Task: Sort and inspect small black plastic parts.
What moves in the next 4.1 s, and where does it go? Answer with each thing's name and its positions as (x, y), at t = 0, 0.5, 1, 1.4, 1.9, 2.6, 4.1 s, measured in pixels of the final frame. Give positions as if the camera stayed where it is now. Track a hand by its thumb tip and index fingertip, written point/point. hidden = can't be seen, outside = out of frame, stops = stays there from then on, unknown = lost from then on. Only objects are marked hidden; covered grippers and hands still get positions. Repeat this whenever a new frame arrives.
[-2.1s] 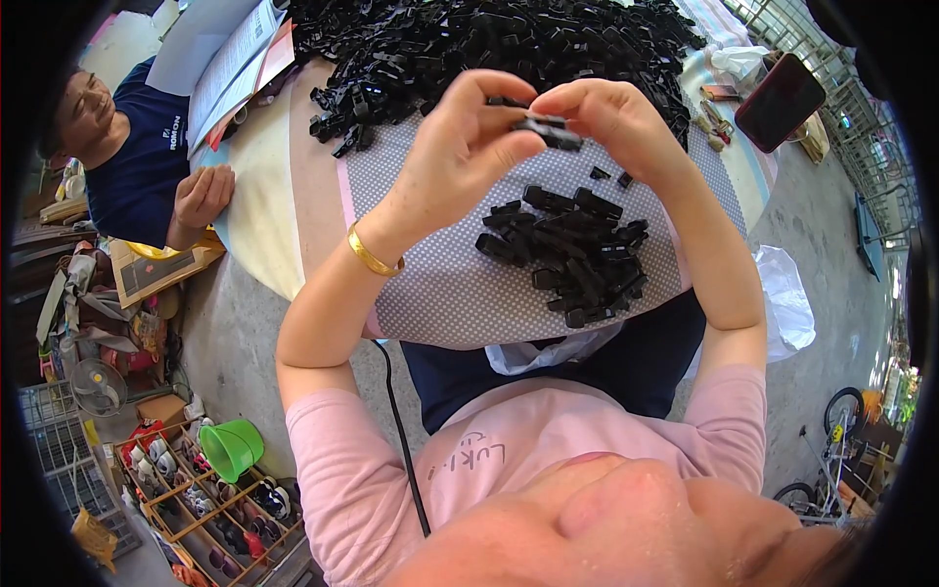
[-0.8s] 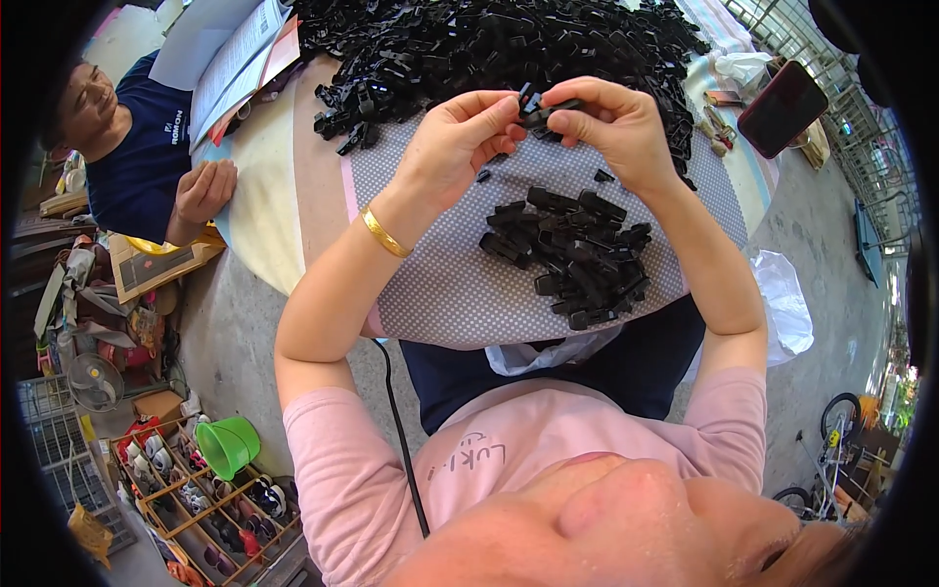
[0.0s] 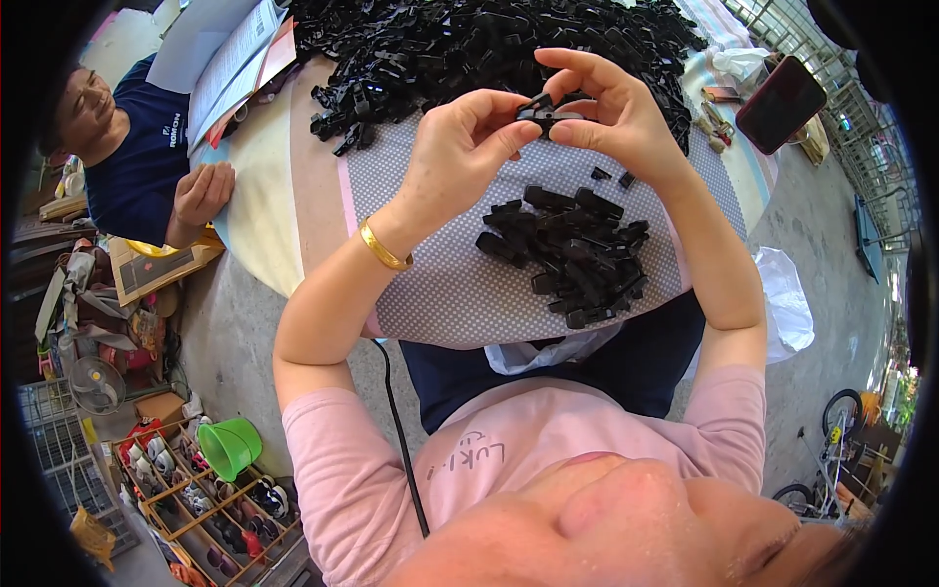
black plastic clip: (546, 116) (548, 204) hidden hidden hidden hidden hidden
black plastic clip: hidden hidden (547, 159) (534, 107) (526, 113) (551, 117) hidden
left hand: (531, 130)/(527, 109) (545, 226)/(559, 192) (483, 74)/(476, 49) (506, 97)/(500, 82) (525, 129)/(520, 86) (537, 135)/(522, 64) (482, 98)/(501, 93)
right hand: (550, 132)/(538, 60) (565, 117)/(562, 104) (554, 165)/(559, 150) (533, 127)/(535, 93) (533, 132)/(527, 103) (556, 124)/(541, 100) (536, 133)/(531, 105)

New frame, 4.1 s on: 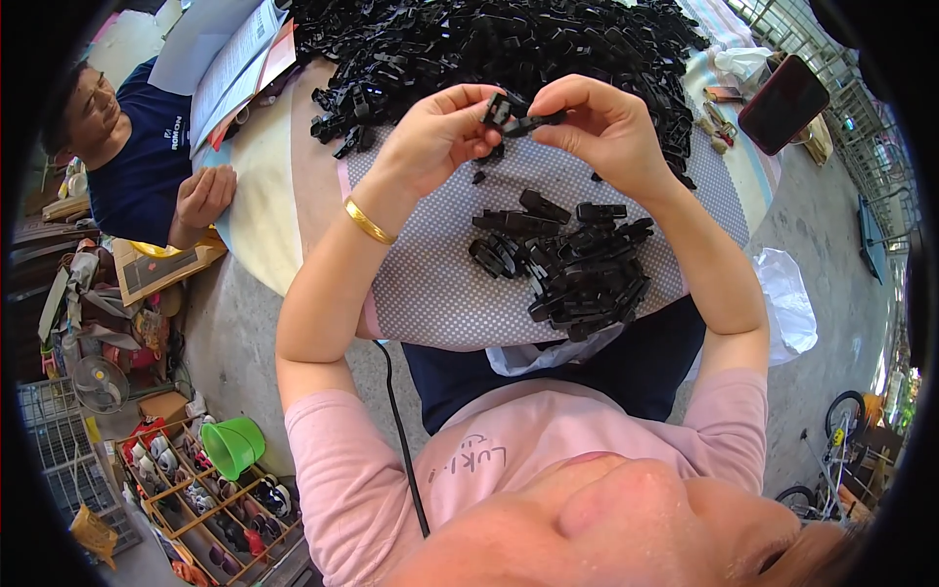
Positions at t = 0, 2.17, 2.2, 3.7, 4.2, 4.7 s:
left hand: (482, 99)/(501, 94) (435, 73)/(439, 50) (430, 73)/(435, 51) (498, 105)/(511, 101) (506, 114)/(530, 100) (522, 124)/(528, 104)
right hand: (536, 134)/(531, 107) (550, 131)/(544, 113) (548, 133)/(543, 117) (538, 125)/(526, 98) (542, 112)/(538, 95) (544, 119)/(541, 95)

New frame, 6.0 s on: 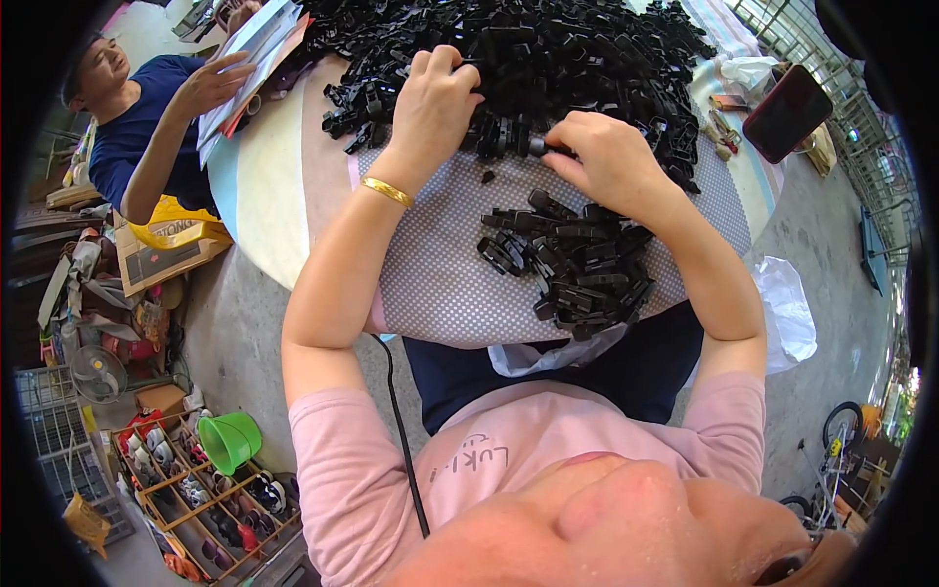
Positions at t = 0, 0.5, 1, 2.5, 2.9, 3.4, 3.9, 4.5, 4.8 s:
black plastic clip: (547, 147) (538, 108) (546, 116) hidden hidden hidden hidden hidden hidden
black plastic clip: hidden hidden hidden (562, 126) (535, 126) (542, 120) (538, 112) (551, 121) (547, 120)
left hand: (476, 93)/(473, 77) (533, 129)/(530, 98) (534, 133)/(535, 90) (438, 92)/(439, 76) (503, 99)/(506, 91) (517, 106)/(527, 103) (537, 131)/(530, 106) (537, 135)/(536, 113) (542, 147)/(548, 121)
right hand: (551, 161)/(555, 144) (547, 131)/(544, 104) (550, 133)/(553, 109) (563, 140)/(554, 114) (543, 136)/(539, 109) (548, 129)/(547, 103) (551, 130)/(550, 107) (549, 139)/(544, 95) (570, 112)/(550, 101)

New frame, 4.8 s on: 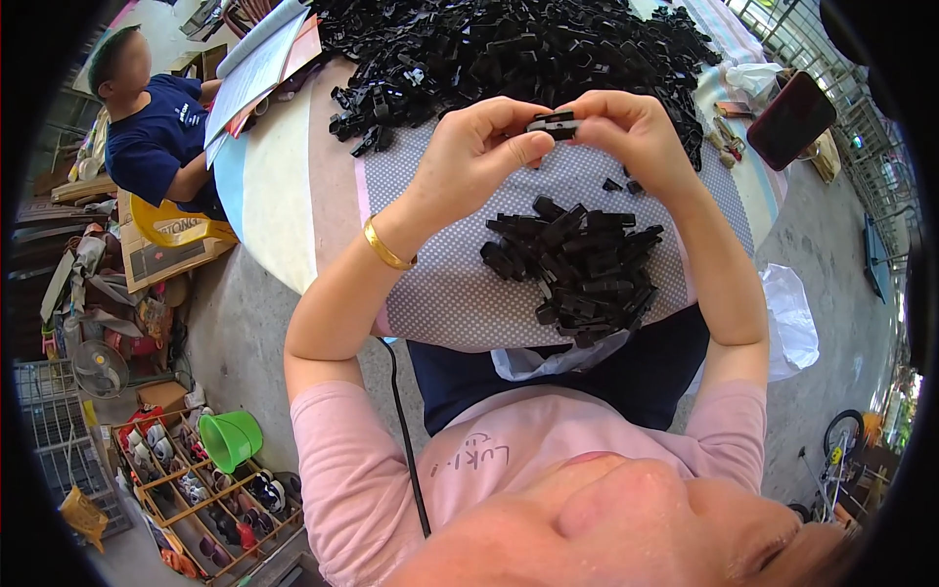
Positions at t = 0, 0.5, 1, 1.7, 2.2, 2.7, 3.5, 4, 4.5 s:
black plastic clip: hidden hidden hidden hidden (575, 120) (545, 119) (561, 123) (565, 210) hidden
left hand: (548, 154)/(554, 128) (542, 169)/(532, 144) (505, 150)/(503, 127) (534, 150)/(549, 124) (564, 159)/(576, 144) (526, 120)/(542, 106) (542, 142)/(545, 81) (562, 203)/(572, 192) (522, 143)/(535, 123)
right hand: (576, 119)/(556, 108) (594, 136)/(589, 125) (540, 145)/(545, 130) (574, 103)/(567, 80) (576, 109)/(555, 87) (563, 126)/(549, 105) (566, 145)/(556, 109) (657, 188)/(646, 165) (568, 105)/(539, 66)

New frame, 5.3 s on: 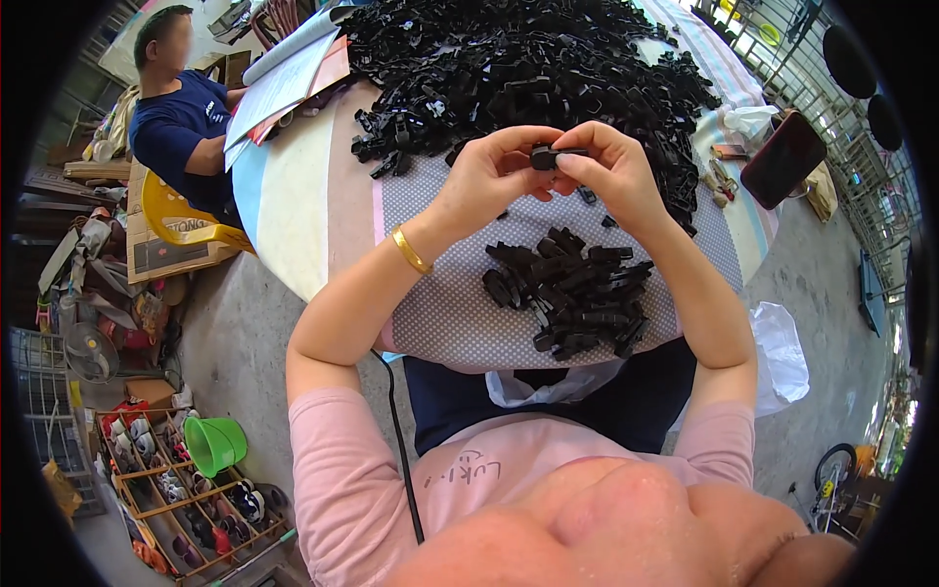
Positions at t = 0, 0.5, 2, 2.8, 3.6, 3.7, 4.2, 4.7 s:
black plastic clip: hidden hidden (556, 200) (545, 151) (558, 155) (561, 153) (590, 281) hidden
left hand: (548, 173)/(554, 131) (528, 163)/(534, 133) (486, 141)/(480, 135) (525, 152)/(535, 141) (538, 167)/(542, 114) (540, 166)/(540, 109) (578, 280)/(583, 261) (477, 159)/(479, 149)
right hand: (561, 156)/(552, 146) (546, 158)/(538, 140) (561, 208)/(550, 187) (550, 160)/(542, 131) (556, 180)/(551, 139) (560, 173)/(554, 139) (543, 177)/(538, 148) (537, 183)/(520, 161)

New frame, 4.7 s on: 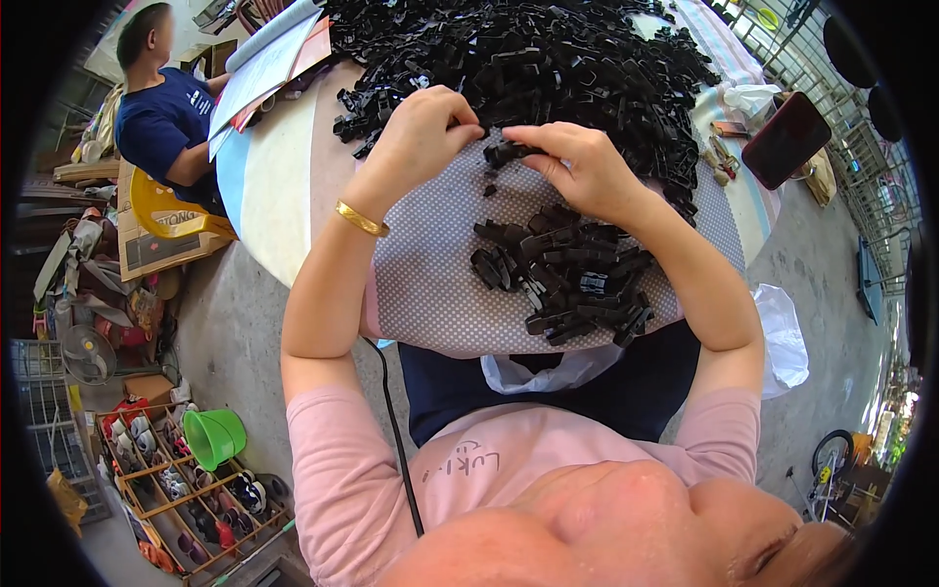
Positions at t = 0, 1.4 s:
black plastic clip: (508, 153) (539, 125)
left hand: (464, 134)/(466, 124) (528, 139)/(530, 117)
right hand: (527, 158)/(508, 135) (539, 145)/(534, 108)

